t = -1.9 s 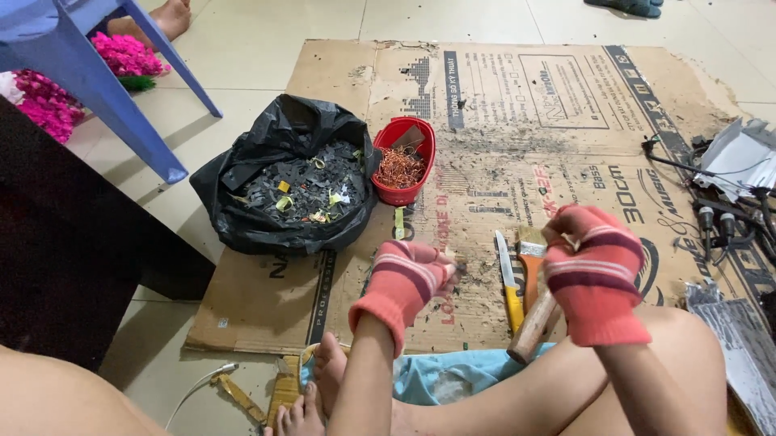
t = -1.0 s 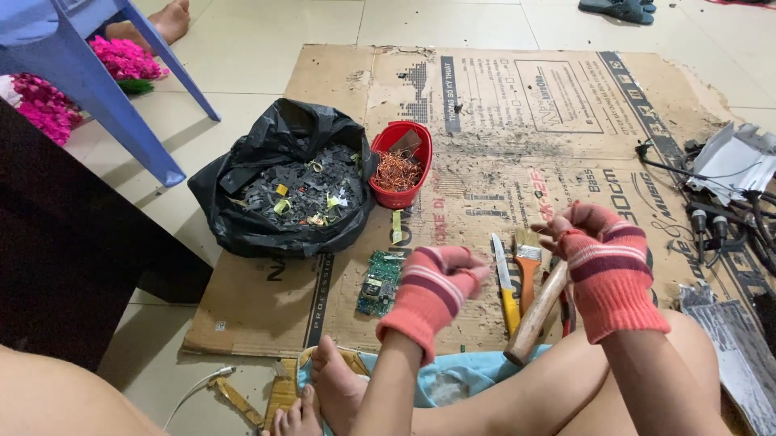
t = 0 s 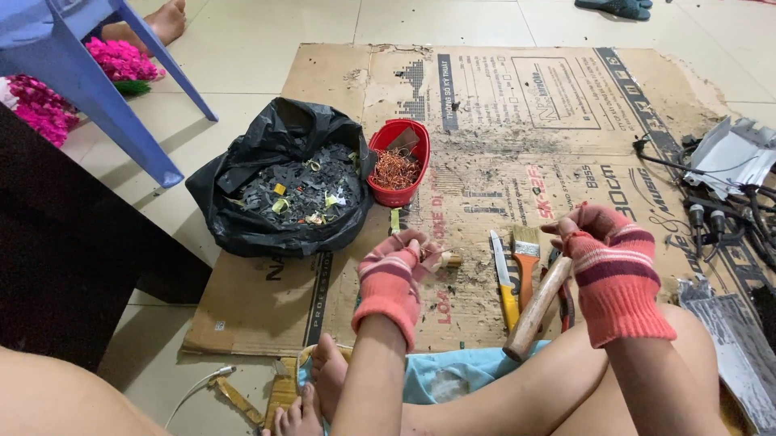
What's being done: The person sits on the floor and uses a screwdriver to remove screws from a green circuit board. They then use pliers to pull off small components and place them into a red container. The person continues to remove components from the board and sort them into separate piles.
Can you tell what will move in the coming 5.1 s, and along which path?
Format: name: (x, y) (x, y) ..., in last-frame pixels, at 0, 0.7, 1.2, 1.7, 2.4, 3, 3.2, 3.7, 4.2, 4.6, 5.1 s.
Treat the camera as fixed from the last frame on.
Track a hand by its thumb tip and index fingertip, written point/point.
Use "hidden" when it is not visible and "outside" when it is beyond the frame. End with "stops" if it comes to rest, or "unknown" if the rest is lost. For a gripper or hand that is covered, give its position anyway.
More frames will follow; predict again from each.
small copper-wound ring core: (423, 249) (428, 244) (463, 245) (463, 249) (459, 243) (469, 252) (471, 247) (471, 248) (459, 245) (476, 257) (453, 230)
strand of copper wire: hidden hidden hidden (478, 247) (464, 243) (481, 247) (489, 242) (497, 245) (507, 248) (515, 251) (493, 252)
left hand: (414, 244)/(411, 230) (426, 244)/(420, 239) (467, 252)/(469, 238) (471, 256)/(466, 229) (464, 254)/(460, 236) (466, 258)/(482, 238) (461, 248)/(472, 229) (484, 257)/(475, 236) (469, 254)/(466, 244) (478, 269)/(480, 254) (458, 229)/(453, 217)
right hand: (566, 226)/(565, 223) (594, 225)/(593, 222) (464, 270)/(464, 247) (491, 240)/(488, 248) (471, 248)/(468, 250) (487, 241)/(482, 251) (492, 235)/(488, 242) (505, 232)/(504, 241) (500, 243)/(497, 244) (528, 232)/(525, 233) (501, 244)/(501, 243)

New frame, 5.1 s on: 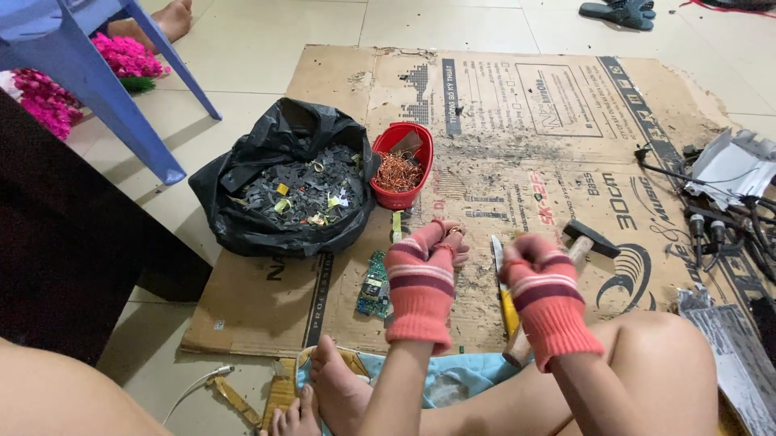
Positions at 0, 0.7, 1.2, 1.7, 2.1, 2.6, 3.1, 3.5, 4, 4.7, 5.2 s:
small copper-wound ring core: (456, 233) (459, 252) (456, 258) (443, 248) (434, 249) (447, 251) (458, 254) (462, 250) (461, 244) (468, 247) (472, 266)
strand of copper wire: (496, 255) (468, 255) (467, 261) hidden hidden hidden (463, 255) hidden hidden (473, 245) (477, 265)
left hand: (461, 232)/(456, 220) (458, 262)/(460, 247) (453, 267)/(449, 260) (444, 245)/(443, 238) (431, 235)/(432, 236) (446, 242)/(443, 239) (458, 249)/(458, 246) (467, 260)/(470, 254) (460, 242)/(459, 232) (470, 246)/(461, 245) (466, 271)/(471, 259)
right hand: (504, 247)/(504, 246) (484, 258)/(476, 276) (485, 281)/(470, 288) (505, 261)/(492, 254) (488, 266)/(482, 267) (501, 264)/(487, 254) (472, 262)/(461, 259) (496, 236)/(492, 241) (496, 231)/(497, 231) (479, 257)/(470, 253) (481, 255)/(480, 262)

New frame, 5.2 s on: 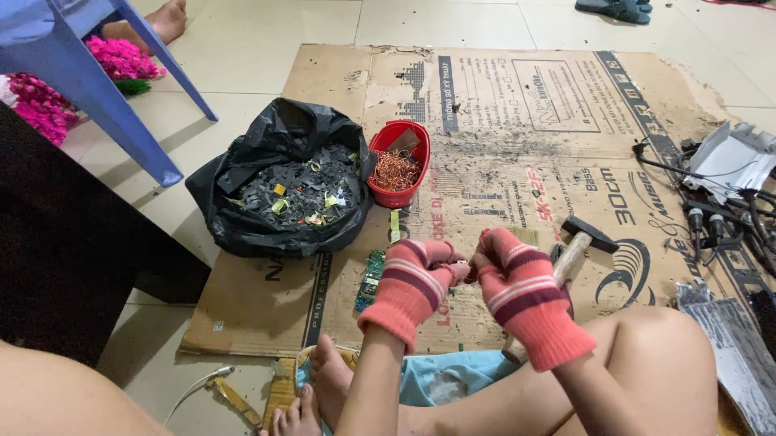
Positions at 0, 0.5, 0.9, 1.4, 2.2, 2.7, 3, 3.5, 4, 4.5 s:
small copper-wound ring core: (467, 265) (436, 243) (456, 249) (422, 254) (376, 253) (367, 246) (420, 242) (484, 259) (486, 261) (456, 259)
strand of copper wire: (472, 264) (489, 247) (518, 240) (531, 240) (446, 152) (409, 165) hidden hidden hidden hidden
left hand: (461, 270)/(466, 258) (438, 248)/(432, 233) (459, 255)/(456, 241) (427, 257)/(427, 242) (377, 254)/(374, 248) (371, 244)/(367, 241) (419, 248)/(417, 236) (483, 261)/(487, 251) (483, 268)/(489, 256) (458, 266)/(459, 250)
right hand: (476, 254)/(475, 261) (500, 243)/(496, 244) (532, 238)/(524, 235) (538, 239)/(540, 236) (451, 138)/(455, 134) (410, 164)/(420, 158) (438, 189)/(427, 173) (511, 265)/(499, 271) (512, 260)/(504, 256) (497, 270)/(490, 271)

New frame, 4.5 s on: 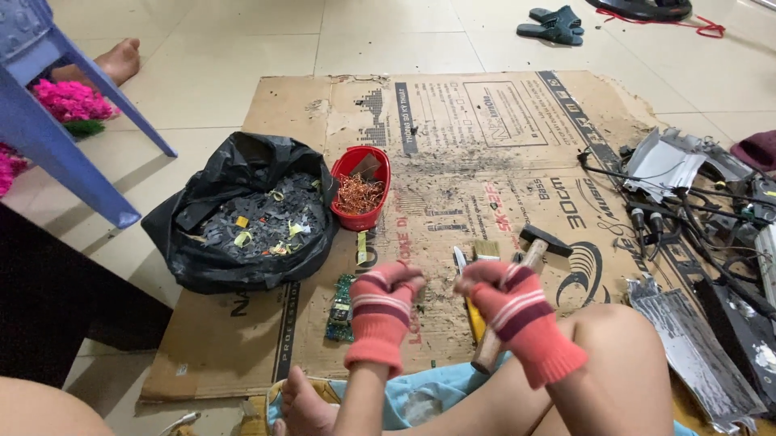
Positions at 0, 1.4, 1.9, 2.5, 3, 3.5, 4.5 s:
small copper-wound ring core: (420, 279) (412, 281) (419, 270) (391, 271) (319, 260) hidden hidden
strand of copper wire: (458, 283) (468, 230) (453, 262) (476, 245) (428, 202) (347, 174) hidden
left hand: (423, 285)/(422, 269) (422, 290)/(422, 283) (417, 273)/(419, 263) (391, 271)/(388, 265) (327, 267)/(321, 258) (296, 213)/(292, 204) (354, 206)/(352, 188)
right hand: (459, 286)/(453, 287) (478, 216)/(475, 212) (452, 263)/(451, 258) (472, 246)/(468, 242) (430, 192)/(427, 191) (342, 171)/(355, 167) (362, 154)/(342, 152)

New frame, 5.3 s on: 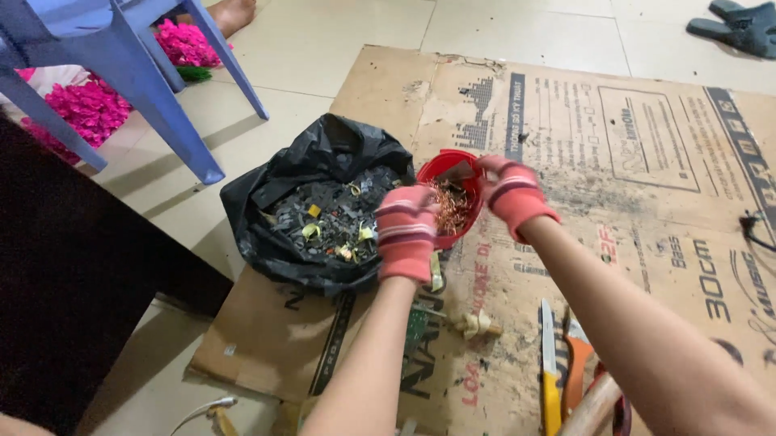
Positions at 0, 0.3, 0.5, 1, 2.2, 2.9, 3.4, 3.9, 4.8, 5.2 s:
green circuit board: (416, 327) (416, 327) (416, 327) (416, 327) (431, 334) (426, 336) (424, 332) (427, 333) stops
screwdriver with wrapped handle: (464, 322) (464, 322) (464, 322) (464, 322) (485, 354) (475, 336) (464, 335) (463, 356) (490, 364) (491, 368)
left hand: (431, 203)/(424, 187) (390, 269)/(388, 269) (377, 335)/(369, 323) (414, 355)/(402, 322) (438, 339)/(391, 321) (441, 348)/(395, 320) stops
right hand: (484, 180)/(461, 170) (526, 285)/(522, 296) (498, 382)/(493, 371) (484, 382)/(480, 368) (504, 352)/(490, 360) (481, 321)/(486, 339) (461, 336)/(473, 343) (459, 365)/(471, 366) (503, 363)/(494, 360) (502, 371)/(495, 362)

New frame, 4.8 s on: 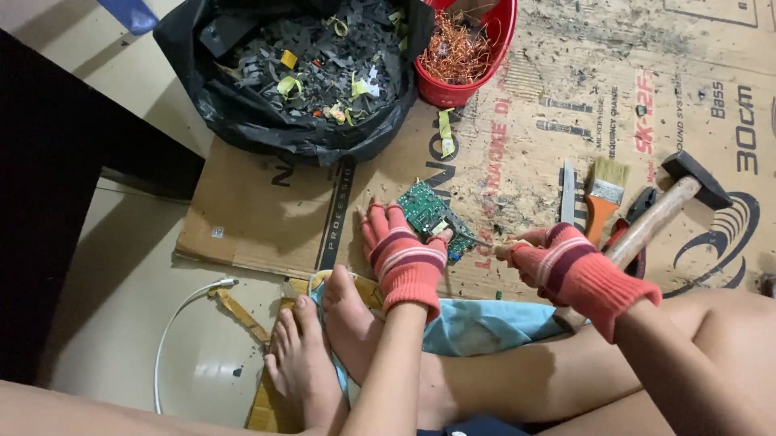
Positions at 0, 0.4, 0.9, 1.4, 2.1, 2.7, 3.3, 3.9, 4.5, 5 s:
green circuit board: (435, 220) (435, 226) (435, 223) (444, 216) (450, 233) (444, 217) (443, 211) (451, 205) (450, 209) (451, 216)
screwdriver with wrapped handle: (503, 252) (504, 256) (486, 244) (467, 261) (471, 263) (471, 258) (478, 269) (485, 264) (527, 278) (504, 273)
left hand: (449, 234)/(396, 207) (452, 239)/(396, 206) (455, 237)/(397, 204) (455, 236)/(410, 207) (455, 213)/(456, 206) (366, 81)/(342, 61) (460, 229)/(430, 231) (460, 222)/(432, 214) (465, 222)/(443, 207) (440, 219)/(424, 205)
right hand: (518, 250)/(506, 247) (516, 259)/(506, 249) (477, 255)/(487, 243) (471, 272)/(479, 250) (471, 279)/(476, 255) (471, 282)/(477, 258) (473, 285)/(475, 258) (479, 280)/(478, 260) (519, 292)/(522, 273) (495, 291)/(500, 275)

